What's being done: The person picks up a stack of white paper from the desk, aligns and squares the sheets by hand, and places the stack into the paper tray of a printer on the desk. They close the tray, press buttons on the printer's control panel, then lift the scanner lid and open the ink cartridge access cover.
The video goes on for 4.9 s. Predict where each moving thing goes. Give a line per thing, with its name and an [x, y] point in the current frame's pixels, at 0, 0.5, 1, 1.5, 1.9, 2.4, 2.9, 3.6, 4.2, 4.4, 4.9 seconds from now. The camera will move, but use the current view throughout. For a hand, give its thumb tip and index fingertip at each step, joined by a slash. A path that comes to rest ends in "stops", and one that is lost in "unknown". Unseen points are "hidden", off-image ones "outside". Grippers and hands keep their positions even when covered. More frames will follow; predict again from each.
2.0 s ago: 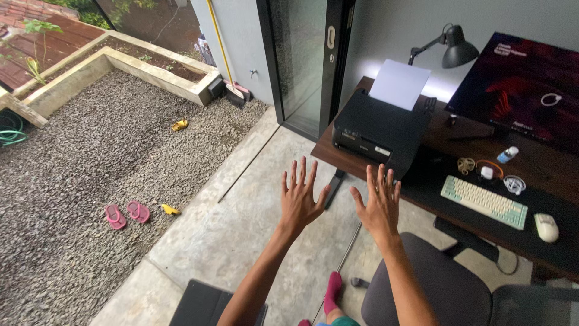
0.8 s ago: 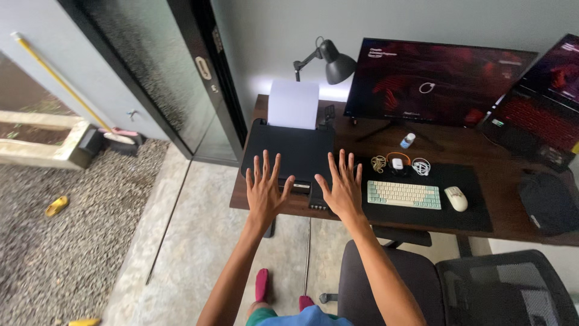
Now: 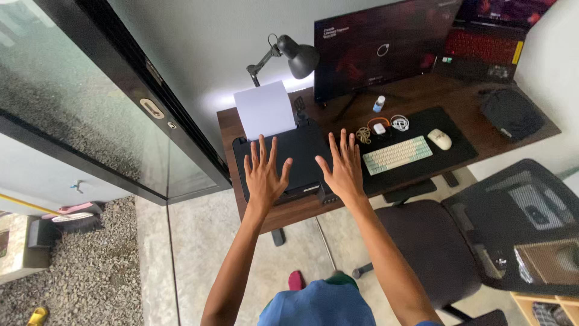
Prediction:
stack of white paper: [265, 110] [265, 110] [265, 110] [264, 109] [262, 104] [259, 107] [278, 130] [288, 158] [287, 155] [285, 151] [280, 150]
left hand: [290, 160]/[274, 138] [278, 167]/[260, 146] [270, 176]/[258, 162] [255, 154]/[249, 152] [240, 111]/[233, 108] [245, 108]/[246, 107] [261, 119]/[263, 118] [282, 146]/[281, 140] [282, 136]/[279, 137] [258, 143]/[260, 138] [249, 169]/[254, 158]
right hand: [317, 157]/[332, 132] [309, 164]/[318, 145] [294, 136]/[297, 127] [284, 109]/[292, 97] [289, 108]/[295, 103] [294, 113]/[299, 109] [312, 122]/[319, 116] [252, 204]/[257, 187] [260, 186]/[265, 185] [263, 184]/[266, 184] [267, 187]/[274, 188]

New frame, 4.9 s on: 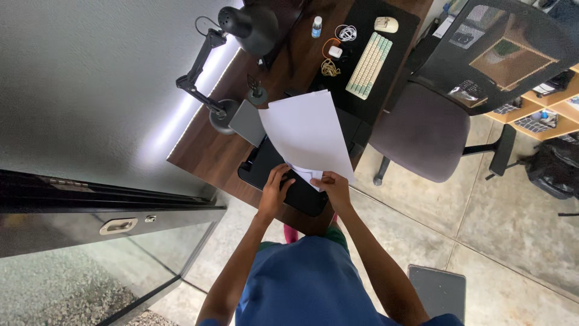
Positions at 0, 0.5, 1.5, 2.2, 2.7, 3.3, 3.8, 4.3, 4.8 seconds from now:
left hand: [293, 180]/[289, 167] [288, 183]/[289, 172] [290, 179]/[290, 174] [289, 184]/[296, 176] [293, 181]/[294, 178] [300, 178]/[286, 174] [292, 179]/[294, 181] [292, 163]/[297, 165] [295, 195]/[294, 177]
right hand: [313, 181]/[318, 176] [320, 173]/[320, 172] [303, 196]/[304, 184] [324, 174]/[333, 163] [323, 175]/[324, 174] [315, 183]/[321, 185] [337, 168]/[350, 163] [317, 190]/[316, 173] [333, 165]/[342, 150]

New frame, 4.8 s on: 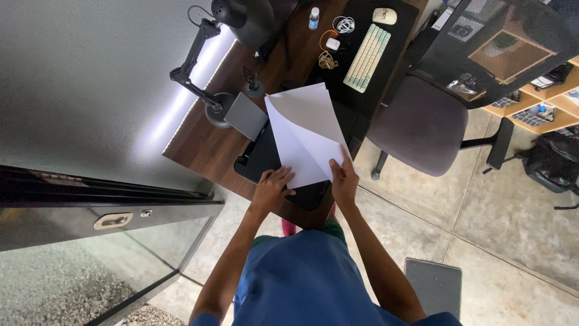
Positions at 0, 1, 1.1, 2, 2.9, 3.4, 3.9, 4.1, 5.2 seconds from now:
left hand: [294, 192]/[293, 173] [291, 183]/[296, 175] [285, 185]/[294, 170] [296, 175]/[301, 165] [282, 187]/[283, 181] [287, 178]/[290, 173] [281, 190]/[282, 174] stops
right hand: [332, 162]/[341, 147] [322, 172]/[319, 164] [329, 169]/[328, 159] [303, 178]/[303, 172] [333, 164]/[325, 156] [303, 185]/[302, 174] [321, 163]/[325, 151] [322, 163]/[320, 157] [327, 162]/[346, 147]

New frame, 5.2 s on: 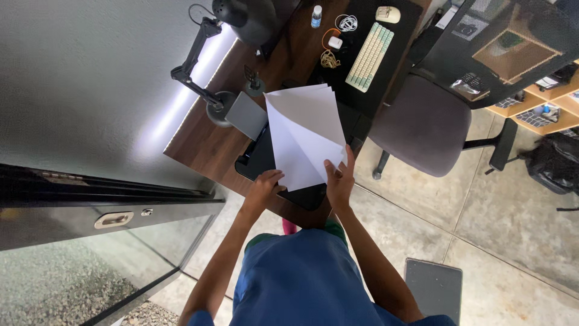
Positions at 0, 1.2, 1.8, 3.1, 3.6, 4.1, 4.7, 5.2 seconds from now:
left hand: [283, 188]/[283, 175] [281, 166]/[271, 165] [282, 170]/[284, 175] [286, 182]/[290, 174] [286, 172]/[266, 162] [286, 177]/[287, 177] [292, 172]/[287, 179] [289, 168]/[286, 179]
right hand: [327, 163]/[347, 148] [304, 173]/[309, 172] [311, 173]/[305, 164] [304, 185]/[302, 172] [310, 169]/[313, 167] [315, 167]/[323, 165] [314, 170]/[332, 156] [304, 172]/[305, 167]

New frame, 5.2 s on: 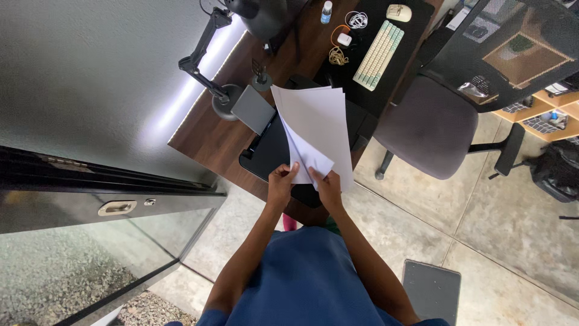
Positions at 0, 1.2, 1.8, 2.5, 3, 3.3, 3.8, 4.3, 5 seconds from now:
stack of white paper: [313, 137] [318, 164] [325, 129] [320, 128] [323, 112] [344, 97] [367, 44] [364, 6] [362, 38]
left hand: [296, 165]/[292, 175] [300, 165]/[292, 156] [293, 143]/[277, 130] [290, 145]/[281, 139] [292, 137]/[290, 138] [310, 106]/[305, 98] [307, 113]/[305, 109] [306, 126]/[303, 121] [304, 129]/[300, 124]
right hand: [311, 169]/[311, 163] [339, 172]/[349, 162] [342, 148]/[353, 135] [342, 147]/[356, 133] [348, 142]/[353, 130] [369, 129]/[367, 124] [388, 51]/[391, 46] [388, 11]/[391, 4] [332, 73]/[335, 66]

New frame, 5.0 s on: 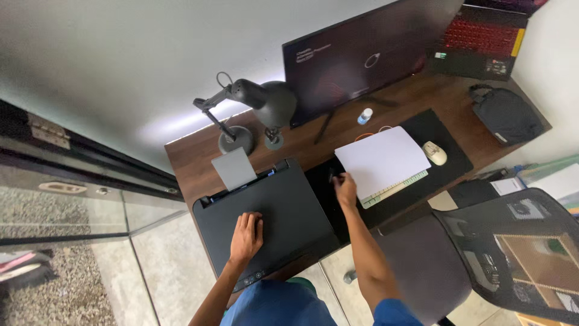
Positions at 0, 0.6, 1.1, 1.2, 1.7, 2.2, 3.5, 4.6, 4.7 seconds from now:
small black cleaning brush: [333, 177] [329, 166] [278, 192] [265, 199] [242, 209] [245, 218] [286, 156] [269, 161] [273, 155]
left hand: [260, 222]/[259, 216] [258, 224]/[257, 218] [243, 206]/[246, 196] [234, 204]/[238, 195] [219, 220]/[220, 211] [220, 207]/[229, 204] [224, 229]/[223, 211] stops
right hand: [333, 176]/[341, 171] [322, 172]/[327, 166] [275, 203]/[274, 194] [261, 214]/[260, 202] [232, 215]/[227, 220] [232, 220]/[219, 219] [270, 158]/[278, 152] [255, 167]/[263, 163] [258, 162]/[266, 155]

